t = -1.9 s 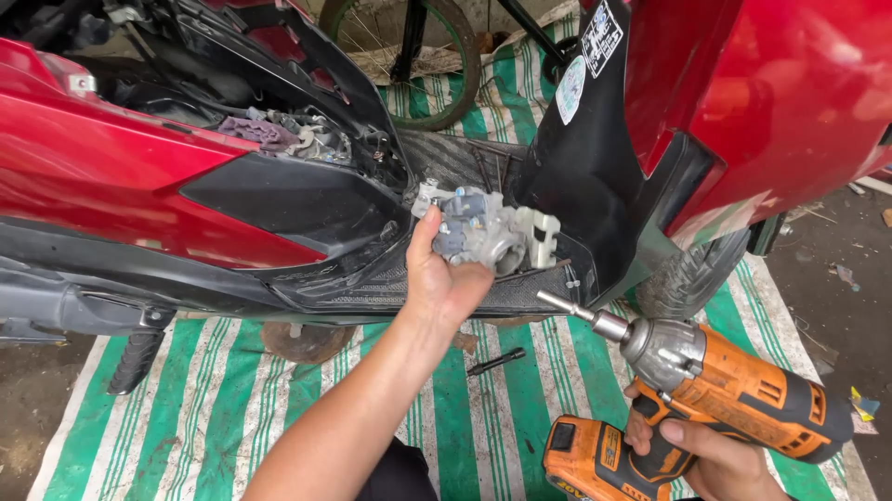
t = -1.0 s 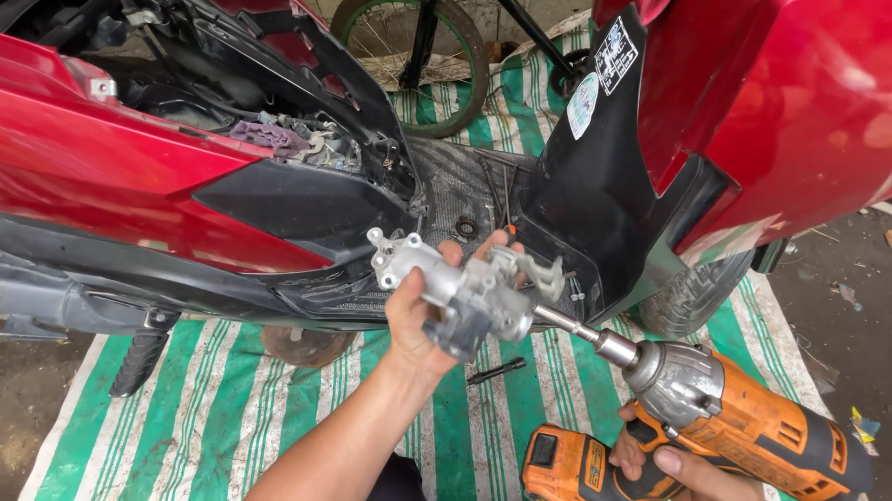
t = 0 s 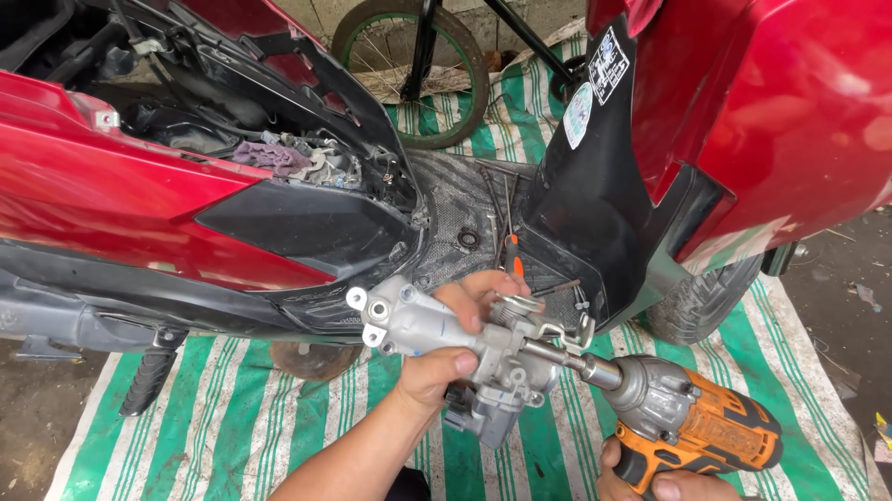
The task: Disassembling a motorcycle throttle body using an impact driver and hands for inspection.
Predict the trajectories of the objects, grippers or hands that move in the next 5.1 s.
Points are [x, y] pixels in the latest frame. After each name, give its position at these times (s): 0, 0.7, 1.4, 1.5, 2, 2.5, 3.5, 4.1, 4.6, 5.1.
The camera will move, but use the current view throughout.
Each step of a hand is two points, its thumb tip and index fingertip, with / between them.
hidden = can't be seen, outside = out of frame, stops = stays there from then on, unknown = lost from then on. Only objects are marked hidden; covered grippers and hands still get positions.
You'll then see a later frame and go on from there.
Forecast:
silver metal throttle body: [471, 348] [491, 331] [495, 321] [495, 320] [500, 326] [502, 326] stops
orange cordless impact driver: [683, 424] [698, 416] [693, 417] [692, 418] [702, 421] [708, 425] [712, 424] [717, 421] [717, 421] [725, 419]
silver socket with adapter: [571, 360] [584, 345] [572, 340] [575, 344] [582, 346] [583, 350] [585, 346] [587, 345] [588, 346] [595, 352]
left hand: [471, 359]/[475, 331] [490, 326]/[490, 304] [499, 294]/[497, 287] [497, 298]/[511, 277] [502, 302]/[504, 297] [502, 304]/[504, 301] [504, 308]/[520, 278] [506, 309]/[512, 302] [508, 310]/[513, 304] [505, 317]/[512, 306]
right hand: [667, 475]/[648, 392] [683, 443]/[616, 428] [653, 423]/[620, 413] [659, 433]/[613, 412] [668, 434]/[618, 417] [669, 455]/[630, 441] [672, 448]/[628, 432] [679, 446]/[636, 435] [679, 448]/[638, 438] [692, 445]/[643, 436]

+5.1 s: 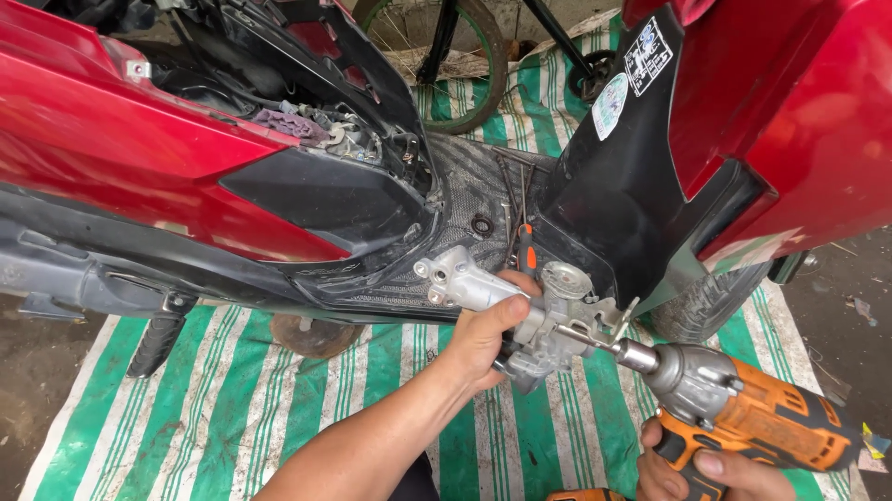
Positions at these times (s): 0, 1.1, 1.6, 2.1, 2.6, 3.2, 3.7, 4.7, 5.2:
silver metal throttle body: [524, 315] [480, 271] [476, 269] [486, 298] [444, 282] [431, 281] [418, 278] [467, 292] [496, 311]
orange cordless impact driver: [733, 420] [543, 445] [544, 459] [552, 473] stops
silver socket with adapter: [608, 347] [482, 412] [488, 437] [486, 435] [486, 435] [484, 437] [484, 428] [595, 335] [573, 340]
left hand: [524, 305]/[529, 295] [487, 246]/[488, 242] [478, 242]/[488, 249] [493, 257]/[510, 274] [446, 246]/[460, 254] [426, 247]/[443, 257] [416, 247]/[432, 255] [482, 262]/[479, 273] [513, 287]/[510, 290]
right hand: [699, 445]/[648, 432] [557, 456]/[523, 434] [543, 464]/[522, 452] [591, 312]/[586, 297] [524, 419]/[527, 435] [498, 465]/[501, 447] [488, 441]/[493, 443] [613, 368]/[604, 342] [599, 365]/[594, 388]

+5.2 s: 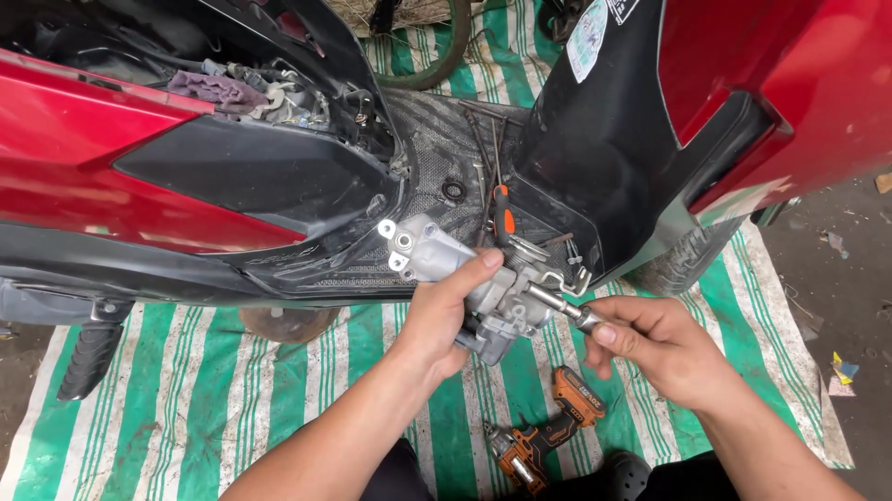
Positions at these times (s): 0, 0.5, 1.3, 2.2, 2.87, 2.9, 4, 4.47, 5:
right hand: [595, 331]/[590, 354] [601, 321]/[581, 300] [583, 348]/[570, 318] [606, 315]/[582, 305] [606, 307]/[600, 310] [605, 308]/[600, 310] [598, 314]/[591, 308] [597, 315]/[580, 288] [604, 301]/[588, 308]

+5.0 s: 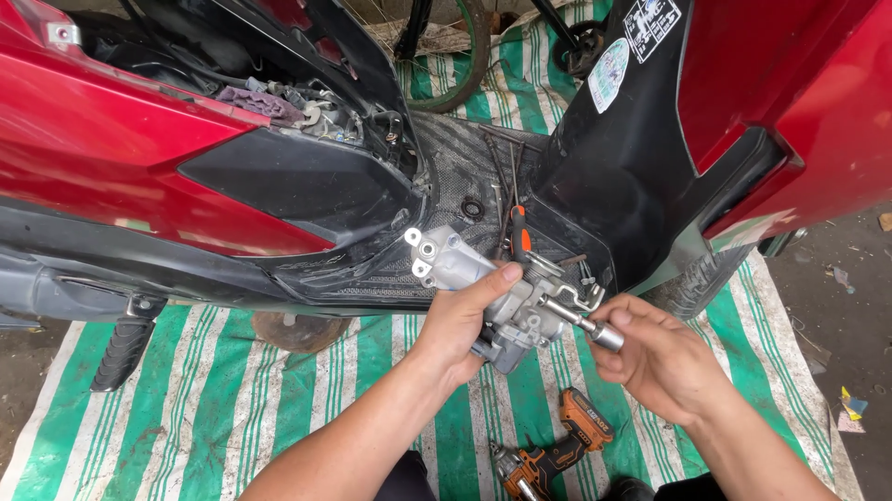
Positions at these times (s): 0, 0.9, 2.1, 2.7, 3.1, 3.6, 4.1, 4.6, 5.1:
right hand: [614, 317]/[598, 322] [587, 352]/[565, 349] [591, 359]/[571, 318] [597, 359]/[583, 325] [603, 352]/[582, 321] [592, 360]/[581, 318] [592, 363]/[588, 310] [589, 370]/[581, 321] [588, 364]/[581, 326]

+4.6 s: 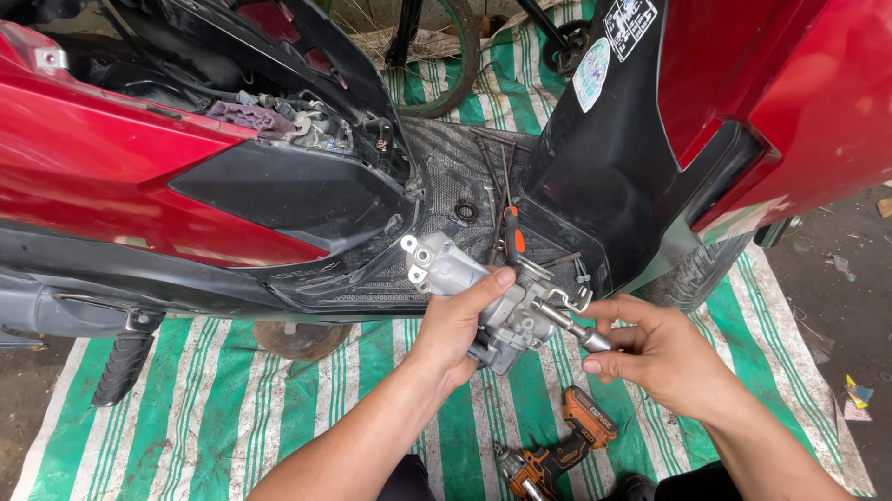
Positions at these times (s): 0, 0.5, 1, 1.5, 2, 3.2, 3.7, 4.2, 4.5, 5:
right hand: [585, 367]/[576, 319] [584, 361]/[576, 324] [583, 355]/[580, 333] [591, 346]/[573, 325] [595, 341]/[576, 322] [582, 358]/[565, 320] [588, 353]/[566, 324] [594, 347]/[573, 314] [575, 365]/[572, 322] [581, 358]/[575, 328]

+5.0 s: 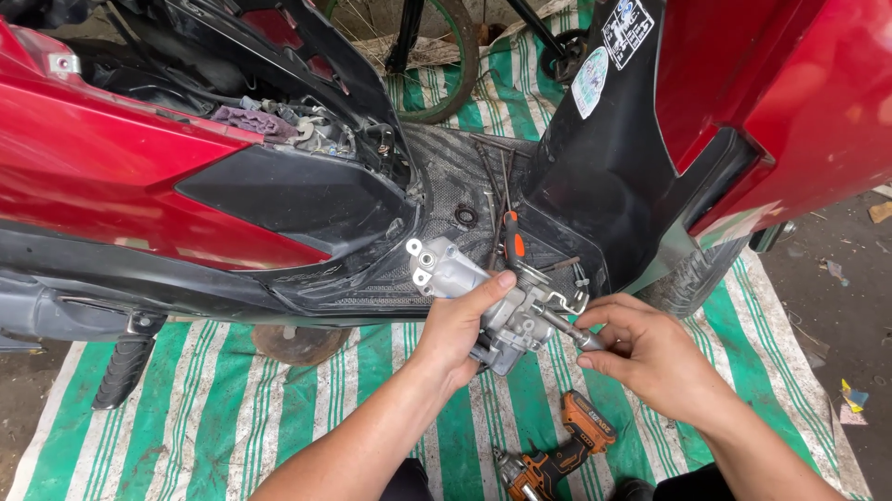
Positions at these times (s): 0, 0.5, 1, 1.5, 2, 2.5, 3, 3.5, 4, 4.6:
silver metal throttle body: [495, 299] [499, 302] [498, 301] [495, 300] [495, 299] [498, 303] [488, 295] [459, 285] [445, 276] [436, 275]
silver socket with adapter: [570, 328] [575, 332] [573, 333] [568, 330] [563, 328] [566, 334] [575, 331] [609, 362] [516, 391] [517, 398]
left hand: [512, 277]/[504, 279] [516, 279]/[506, 284] [515, 280]/[506, 284] [512, 279]/[502, 283] [512, 277]/[504, 281] [516, 281]/[508, 283] [507, 264]/[504, 283] [483, 249]/[477, 271] [458, 239]/[463, 262] [445, 240]/[454, 255]
right hand: [580, 362]/[575, 333] [577, 367]/[568, 330] [582, 368]/[563, 336] [600, 354]/[567, 329] [590, 350]/[565, 328] [586, 352]/[564, 340] [595, 341]/[569, 338] [593, 343]/[579, 352] [518, 391]/[519, 396] [527, 400]/[520, 403]

